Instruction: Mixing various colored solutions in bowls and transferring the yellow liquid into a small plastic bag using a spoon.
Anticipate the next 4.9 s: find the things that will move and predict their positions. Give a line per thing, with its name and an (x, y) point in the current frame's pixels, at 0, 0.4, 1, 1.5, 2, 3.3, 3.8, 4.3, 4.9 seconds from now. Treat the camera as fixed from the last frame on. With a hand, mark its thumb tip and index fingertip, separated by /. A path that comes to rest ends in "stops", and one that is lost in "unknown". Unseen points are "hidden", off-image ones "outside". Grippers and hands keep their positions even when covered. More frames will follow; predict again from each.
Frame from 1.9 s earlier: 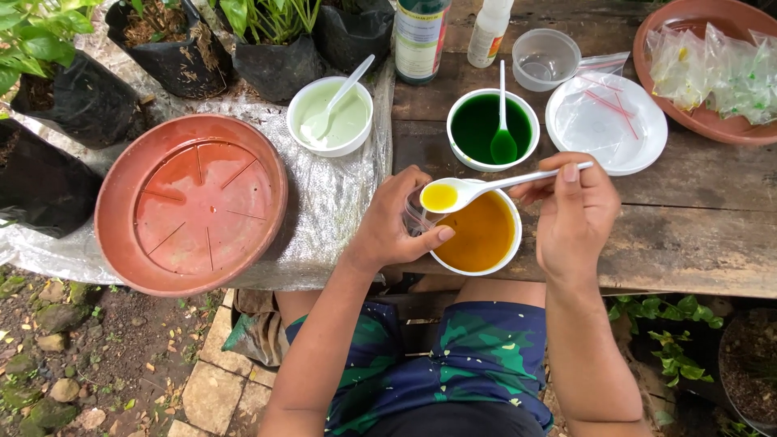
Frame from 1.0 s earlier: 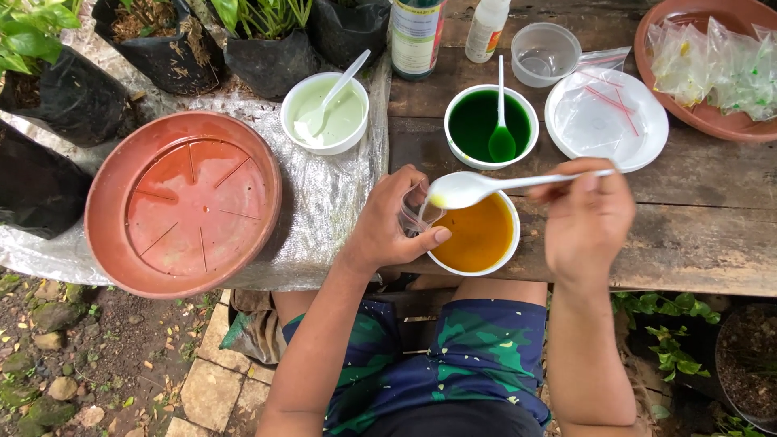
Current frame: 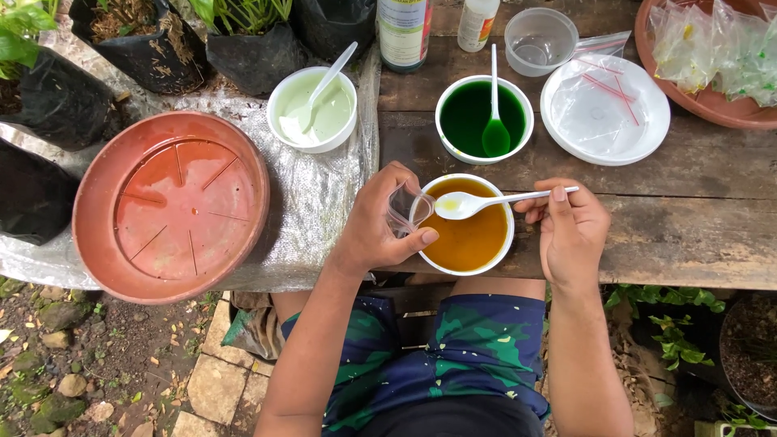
white plastic spoon: (499, 199) (499, 198) (499, 197) (502, 198) (509, 186) (511, 182) (506, 201) (499, 198) (498, 196)
right hand: (560, 187)/(540, 185) (559, 187)/(539, 184) (560, 187)/(541, 185) (565, 188)/(545, 186) (580, 175)/(559, 174) (588, 179)/(561, 174) (570, 189)/(550, 189) (562, 189)/(542, 187) (557, 189)/(538, 185)

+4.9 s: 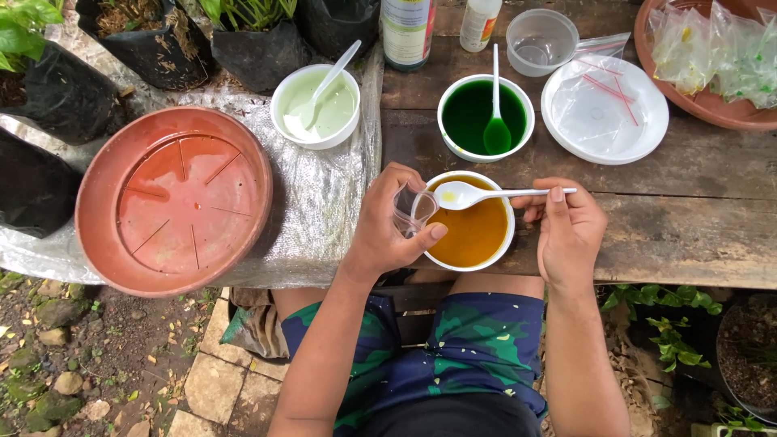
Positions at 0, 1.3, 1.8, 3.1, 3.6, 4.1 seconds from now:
white plastic spoon: (498, 193) (498, 195) (518, 185) (483, 206) (475, 213) (521, 196)
right hand: (557, 186)/(537, 182) (558, 188)/(538, 185) (587, 181)/(565, 177) (554, 208)/(530, 196) (541, 218)/(515, 214) (593, 187)/(572, 187)

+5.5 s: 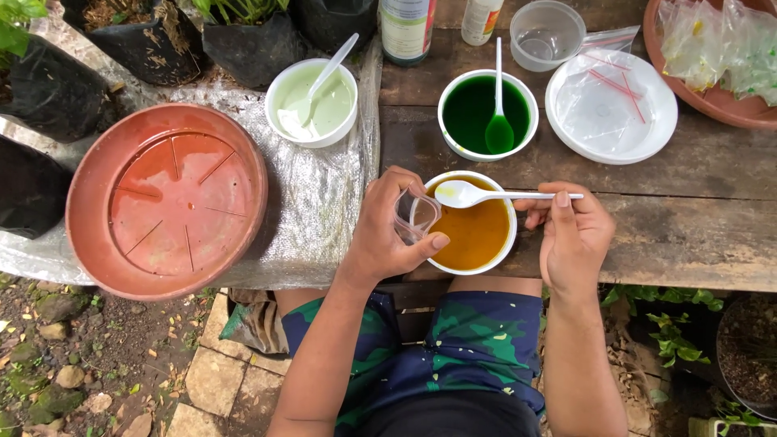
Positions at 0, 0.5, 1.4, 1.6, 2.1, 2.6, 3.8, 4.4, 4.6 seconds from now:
white plastic spoon: (500, 195) (501, 193) (499, 192) (498, 192) (498, 192) (498, 193) (501, 199) (508, 199) (519, 197)
right hand: (562, 190)/(544, 186) (562, 190)/(543, 184) (558, 190)/(541, 184) (558, 189)/(540, 183) (558, 189)/(540, 183) (558, 190)/(539, 186) (565, 192)/(544, 189) (580, 192)/(556, 189) (598, 194)/(573, 189)

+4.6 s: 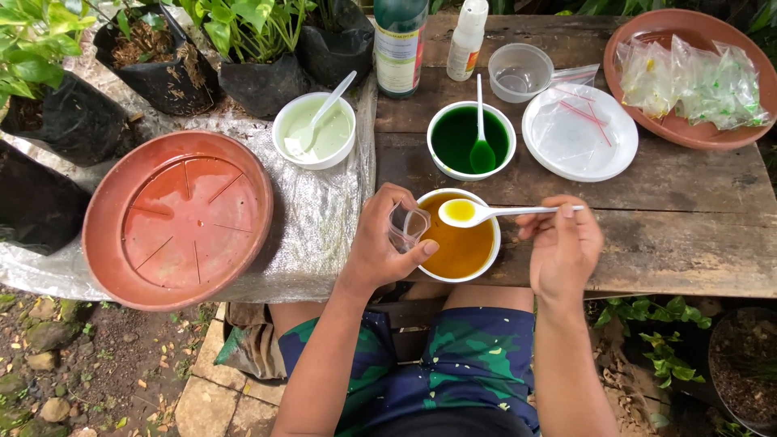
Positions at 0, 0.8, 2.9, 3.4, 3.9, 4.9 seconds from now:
white plastic spoon: (504, 211) (463, 212) (479, 228) (479, 228) (479, 228) (478, 216)
right hand: (571, 205)/(550, 202) (522, 210)/(493, 206) unknown

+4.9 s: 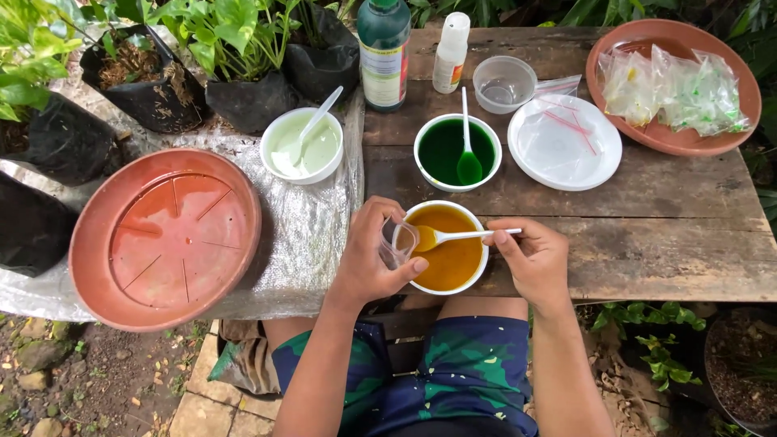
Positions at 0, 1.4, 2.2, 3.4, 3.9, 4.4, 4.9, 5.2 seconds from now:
white plastic spoon: (464, 235) (480, 228) (480, 231) (445, 250) (484, 229) (473, 228) stops
right hand: (494, 230)/(488, 222) (534, 215)/(517, 219) (539, 217)/(522, 220) (505, 251)/(486, 246) (549, 215)/(532, 216) (530, 217)/(516, 217) (525, 216)/(512, 215) (523, 216)/(510, 215)

